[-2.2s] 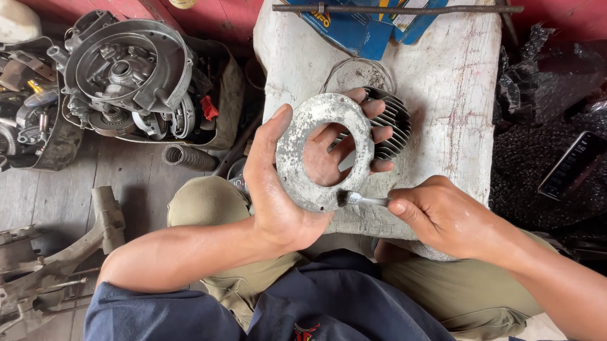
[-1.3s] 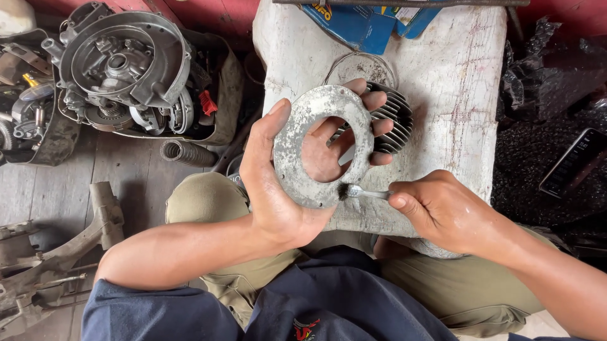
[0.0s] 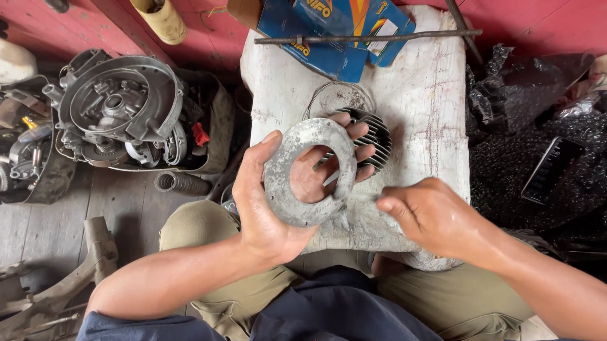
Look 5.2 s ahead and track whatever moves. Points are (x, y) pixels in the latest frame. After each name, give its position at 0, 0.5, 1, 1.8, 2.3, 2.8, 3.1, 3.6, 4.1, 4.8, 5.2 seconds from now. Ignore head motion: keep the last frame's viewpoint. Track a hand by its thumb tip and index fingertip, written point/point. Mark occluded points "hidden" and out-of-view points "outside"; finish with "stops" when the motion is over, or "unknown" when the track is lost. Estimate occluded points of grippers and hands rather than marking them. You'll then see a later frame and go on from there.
flat gray metal ring plate: (310, 172) (311, 167) (310, 169) (328, 186) (345, 203) (338, 196) (338, 197) (332, 201) (333, 200) (335, 202) (344, 214)
toothbrush with clear and blue handle: (377, 199) (392, 169) (378, 193) (358, 222) (379, 197) (384, 189) (389, 191) (399, 184) (395, 191) (397, 188) (393, 202)
left hand: (278, 137)/(346, 121) (277, 129)/(347, 113) (277, 131)/(347, 115) (311, 147)/(368, 142) (341, 163)/(386, 162) (329, 156)/(378, 152) (328, 157)/(380, 155) (315, 157)/(374, 155) (317, 157)/(375, 153) (324, 164)/(377, 155) (347, 175)/(390, 172)
right hand: (379, 204)/(405, 227) (399, 174)/(432, 200) (381, 194)/(397, 227) (364, 226)/(391, 239) (384, 202)/(407, 223) (391, 194)/(424, 217) (395, 195)/(416, 215) (402, 193)/(433, 208) (398, 198)/(412, 205) (400, 193)/(411, 199) (396, 211)/(403, 207)

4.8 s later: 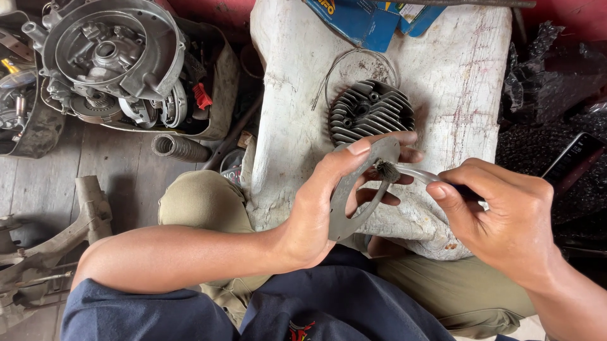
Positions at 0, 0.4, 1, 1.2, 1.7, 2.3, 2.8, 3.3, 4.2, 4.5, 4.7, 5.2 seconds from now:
flat gray metal ring plate: (364, 189) (371, 202) (362, 185) (361, 184) (361, 184) (364, 189) (367, 195) (365, 189) (367, 198) (367, 194) stops
toothbrush with clear and blue handle: (429, 177) (424, 193) (440, 174) (439, 174) (428, 181) (423, 187) (421, 198) (425, 188) (415, 204) (430, 190) (431, 186) (420, 196)
left hand: (361, 146)/(416, 139) (382, 160)/(426, 160) (352, 132)/(416, 136) (349, 129)/(414, 134) (350, 131)/(413, 136) (364, 147)/(413, 139) (380, 153)/(422, 154) (364, 147)/(416, 139) (373, 147)/(418, 159) (373, 149)/(419, 147) (367, 150)/(412, 139) (367, 149)/(411, 148)
right hand: (433, 183)/(441, 190) (428, 204)/(432, 198) (461, 184)/(451, 178) (453, 184)/(448, 172) (434, 190)/(443, 180) (429, 187)/(439, 190) (421, 199)/(434, 196) (430, 191)/(443, 188) (416, 204)/(432, 201) (428, 193)/(444, 186) (433, 188)/(443, 187) (416, 198)/(434, 192)

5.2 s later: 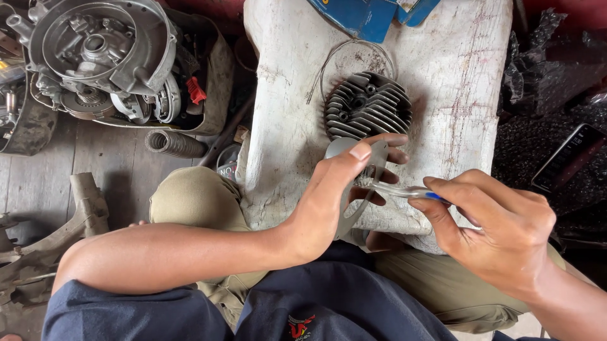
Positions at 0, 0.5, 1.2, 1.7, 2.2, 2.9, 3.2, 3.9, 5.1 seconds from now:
flat gray metal ring plate: (360, 190) (360, 194) (355, 188) (365, 196) (372, 219) (375, 215) (378, 214) (378, 207) (372, 218)
toothbrush with clear and blue handle: (417, 192) (413, 195) (407, 194) (413, 214) (417, 220) (426, 208) (431, 206) (424, 214) (470, 210)
left hand: (361, 145)/(408, 144) (367, 142)/(411, 154) (361, 140)/(396, 148) (380, 145)/(423, 162) (407, 177)/(418, 206) (409, 178)/(415, 220) (409, 178)/(416, 219) (407, 176)/(419, 213) (413, 187)/(422, 214)
right hand: (414, 194)/(432, 188) (416, 194)/(427, 191) (407, 196)/(421, 191) (410, 224)/(416, 199) (410, 232)/(428, 206) (420, 222)/(438, 194) (423, 217)/(442, 193) (418, 230)/(435, 205) (482, 201)/(470, 183)

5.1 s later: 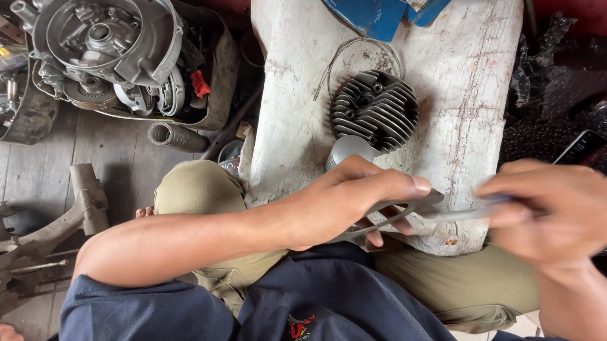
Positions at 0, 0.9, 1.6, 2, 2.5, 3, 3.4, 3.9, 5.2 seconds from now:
flat gray metal ring plate: (381, 216) (384, 216) (386, 210) (382, 211) (380, 201) (378, 196) (375, 193) (376, 192) (337, 166)
toothbrush with clear and blue handle: (476, 212) (448, 204) (421, 216) (419, 211) (433, 197) (414, 207) (425, 187) (393, 221) (392, 225)
left hand: (425, 186)/(432, 214) (419, 173)/(435, 213) (408, 157)/(416, 204) (402, 162)/(420, 193) (388, 158)/(433, 170) (378, 157)/(430, 160) (370, 151)/(424, 152) (376, 149)/(422, 154) (304, 134)/(374, 90)
right hand: (489, 203)/(477, 185) (438, 214)/(459, 193) (429, 230)/(436, 216) (427, 218)/(433, 214) (442, 206)/(452, 205) (423, 213)/(431, 213) (437, 196)/(440, 204) (404, 223)/(419, 223) (402, 227)/(412, 227)

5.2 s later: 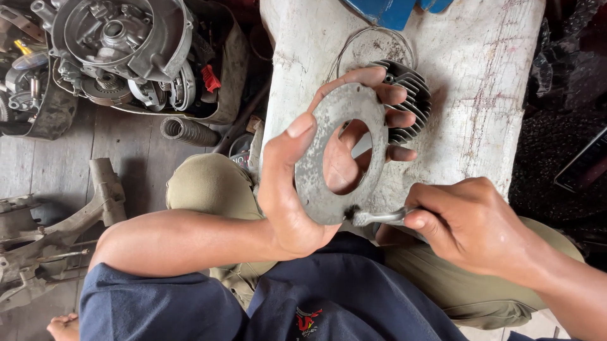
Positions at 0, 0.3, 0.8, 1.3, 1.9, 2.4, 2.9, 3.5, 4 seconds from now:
flat gray metal ring plate: (341, 153) (343, 161) (337, 167) (373, 184) (389, 193) (366, 158) (353, 144) (379, 176) (381, 183)
toothbrush with clear and blue handle: (400, 216) (398, 221) (415, 178) (428, 166) (426, 185) (399, 203) (423, 157) (390, 189) (411, 174)
left hand: (306, 120)/(380, 75) (303, 138)/(380, 83) (287, 167)/(372, 91) (364, 175)/(419, 115) (402, 168)/(441, 149) (359, 104)/(415, 106) (328, 85)/(403, 77) (396, 132)/(427, 144) (415, 143)/(425, 172)
right hand: (410, 219)/(421, 219) (407, 225)/(411, 235) (423, 183)/(443, 206) (436, 174)/(451, 202) (438, 204)/(434, 199) (403, 211)/(427, 214) (431, 168)/(447, 174) (396, 196)/(415, 187) (417, 182)/(457, 181)

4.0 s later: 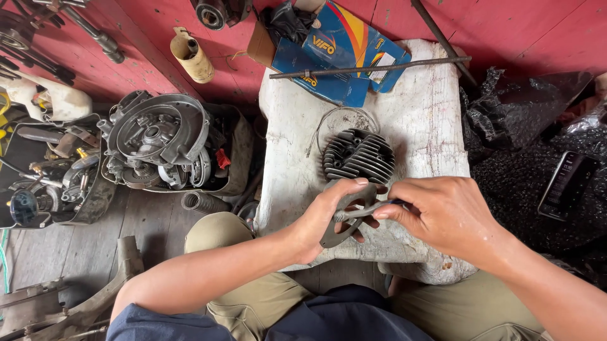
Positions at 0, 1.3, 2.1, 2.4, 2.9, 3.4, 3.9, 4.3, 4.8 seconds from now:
flat gray metal ring plate: (348, 215) (302, 179) (316, 192) (336, 205) (342, 211) (348, 219) (345, 217) (346, 215) (340, 206)
toothbrush with clear and blue handle: (375, 207) (377, 215) (378, 220) (375, 227) (382, 223) (392, 209) (387, 212) (394, 205) (377, 232)
left hand: (364, 181)/(382, 203) (279, 147)/(323, 128) (298, 156)/(336, 146) (322, 166)/(359, 163) (339, 173)/(371, 172) (356, 178)/(389, 187) (354, 180)/(390, 186) (354, 180)/(392, 185) (335, 173)/(381, 170)
right hand: (379, 213)/(412, 209) (380, 222)/(396, 227) (380, 224)/(402, 233) (376, 233)/(397, 240) (382, 230)/(392, 230) (393, 221)/(406, 216) (386, 221)/(401, 217) (397, 213)/(413, 213) (379, 239)/(402, 235)

